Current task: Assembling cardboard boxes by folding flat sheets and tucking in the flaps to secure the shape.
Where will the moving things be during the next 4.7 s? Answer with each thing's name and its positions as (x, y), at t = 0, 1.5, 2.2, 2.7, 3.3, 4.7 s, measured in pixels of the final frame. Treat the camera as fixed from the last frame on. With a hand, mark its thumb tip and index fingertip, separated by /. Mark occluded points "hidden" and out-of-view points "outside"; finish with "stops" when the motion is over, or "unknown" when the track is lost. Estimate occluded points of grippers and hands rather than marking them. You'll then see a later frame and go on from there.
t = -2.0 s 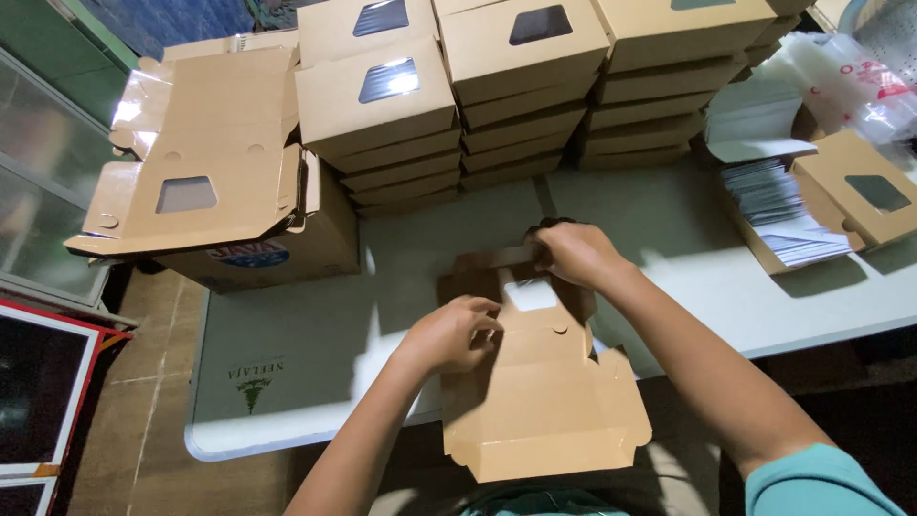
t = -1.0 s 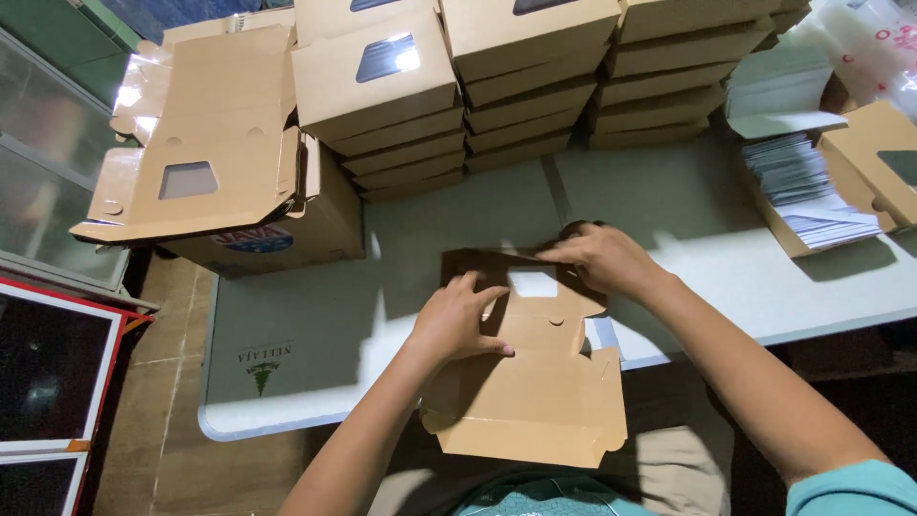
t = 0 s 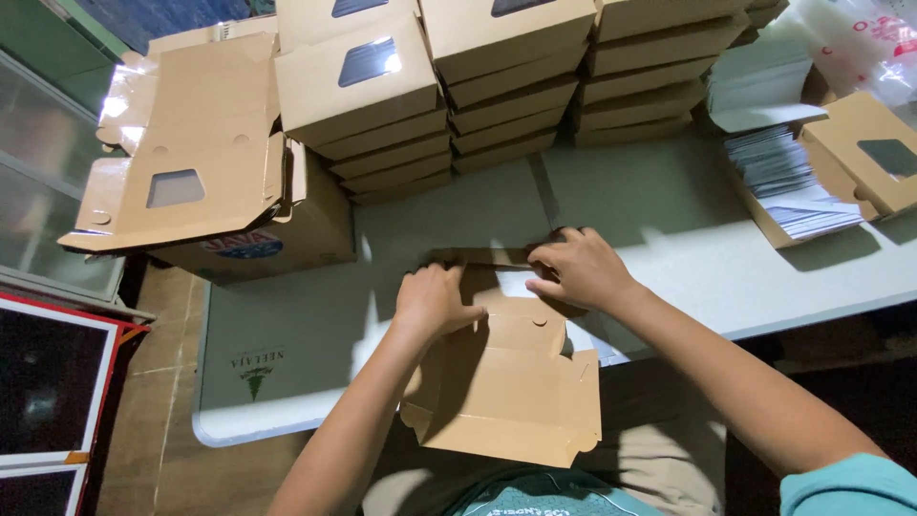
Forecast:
brown cardboard box with window: (504, 354) (524, 308) (521, 322) (501, 338) stops
left hand: (488, 310)/(457, 276) (508, 329)/(507, 311) (507, 340)/(496, 338) (482, 355)/(461, 360) (474, 364)/(463, 366) (475, 357)/(456, 366)
right hand: (533, 283)/(535, 265) (594, 296)/(623, 219) (581, 284)/(571, 268) (560, 322)/(550, 297) (567, 354)/(527, 287) (517, 267)/(502, 238)

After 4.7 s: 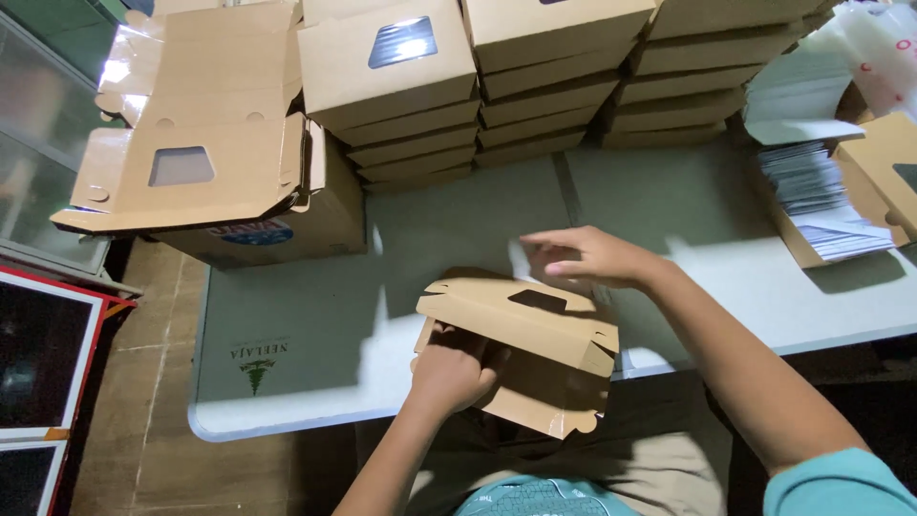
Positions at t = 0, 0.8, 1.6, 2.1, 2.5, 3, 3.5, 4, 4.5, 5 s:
brown cardboard box with window: (519, 341) (519, 303) (511, 355) (508, 369) (508, 365) (509, 365) (512, 344) (518, 288) (506, 297) (489, 270)
left hand: (494, 362)/(470, 370) (517, 364)/(521, 334) (526, 348)/(508, 347) (524, 335)/(503, 333) (485, 334)/(467, 331) (514, 342)/(484, 336) (529, 356)/(490, 348) (534, 351)/(507, 296) (484, 284)/(486, 283) (491, 301)/(499, 288)
right hand: (542, 271)/(524, 238) (583, 288)/(600, 288) (570, 344)/(564, 311) (589, 343)/(552, 317) (600, 342)/(551, 328) (530, 330)/(492, 301) (530, 276)/(497, 260) (604, 301)/(609, 260) (573, 385)/(558, 374) (545, 270)/(543, 266)

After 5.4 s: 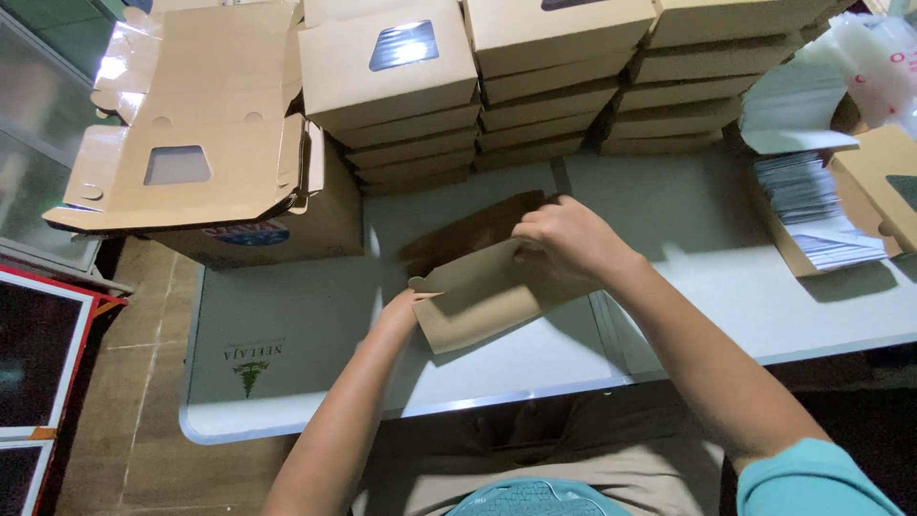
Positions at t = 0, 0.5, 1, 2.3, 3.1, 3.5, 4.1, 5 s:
brown cardboard box with window: (494, 280) (520, 316) (525, 302) (538, 280) (531, 271) (540, 284) (529, 270) (509, 293)
left hand: (431, 316)/(438, 314) (493, 311)/(496, 294) (595, 375)/(588, 360) (587, 346)/(576, 345) (585, 344)/(578, 346) (574, 334)/(566, 337) (578, 336)/(573, 341) (586, 335)/(602, 310)
right hand: (526, 253)/(523, 243) (618, 387)/(607, 374) (627, 373)/(657, 330) (604, 374)/(593, 364) (594, 348)/(605, 356) (589, 343)/(593, 366) (590, 338)/(587, 358) (592, 342)/(595, 332)

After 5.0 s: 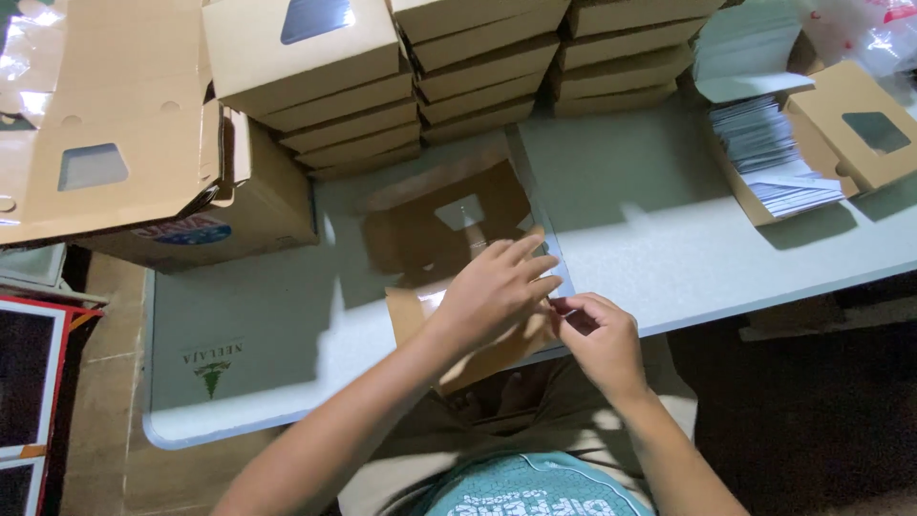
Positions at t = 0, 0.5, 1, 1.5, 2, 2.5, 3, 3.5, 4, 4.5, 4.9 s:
brown cardboard box with window: (461, 272) (453, 281) (451, 278) (450, 279) (449, 283) (462, 280) (451, 281) (451, 274) (446, 271) (444, 269) (439, 264)
left hand: (541, 308)/(554, 281) (542, 302)/(539, 287) (540, 293)/(538, 285) (541, 295)/(542, 284) (544, 286)/(541, 278) (446, 322)/(479, 306) (449, 348)/(456, 347) (474, 344)/(482, 346) (480, 329)/(488, 326) (483, 333)/(487, 328) (481, 326)/(486, 321)
right hand: (547, 314)/(551, 303) (557, 310)/(561, 296) (556, 307)/(558, 299) (562, 299)/(557, 296) (557, 321)/(564, 316) (496, 387)/(485, 383) (494, 385)/(492, 384) (486, 358)/(511, 369) (492, 344)/(515, 356) (492, 342)/(512, 351) (501, 340)/(512, 327)

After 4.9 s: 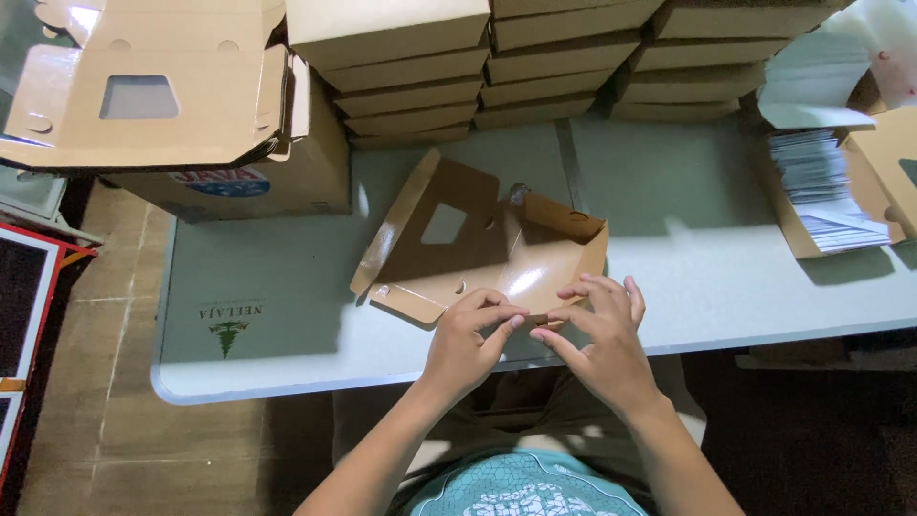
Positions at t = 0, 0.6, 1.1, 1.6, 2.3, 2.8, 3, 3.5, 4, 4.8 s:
brown cardboard box with window: (484, 251) (487, 252) (479, 253) (477, 251) (497, 255) (504, 247) (513, 224) (520, 217) (550, 220) (552, 225)
left hand: (522, 319)/(527, 315) (511, 333)/(535, 314) (510, 329)/(533, 326) (516, 331)/(536, 332) (473, 352)/(484, 319) (487, 312)/(491, 310) (494, 292)/(502, 287) (503, 273)/(492, 239) (516, 286)/(501, 227) (493, 287)/(499, 226)
right hand: (536, 336)/(548, 325) (537, 328)/(541, 320) (546, 339)/(557, 322) (542, 340)/(544, 334) (575, 329)/(576, 324) (535, 324)/(539, 322) (541, 301)/(538, 307) (541, 299)/(539, 296) (546, 291)/(533, 298) (536, 282)/(542, 295)

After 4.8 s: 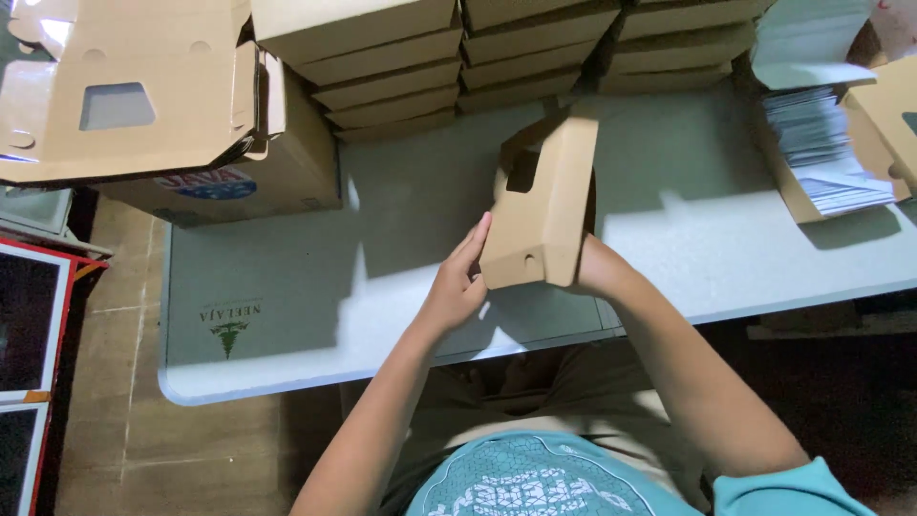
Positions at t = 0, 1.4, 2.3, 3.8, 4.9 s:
brown cardboard box with window: (542, 208) (537, 196) (528, 179) (515, 211) (472, 208)
left hand: (487, 274)/(488, 212) (485, 257)/(473, 207) (497, 254)/(500, 251) (440, 232)/(422, 190) (537, 256)/(533, 254)
right hand: (529, 266)/(536, 280) (493, 260)/(499, 252) (511, 256)/(510, 251) (588, 226)/(585, 218) (559, 243)/(560, 225)

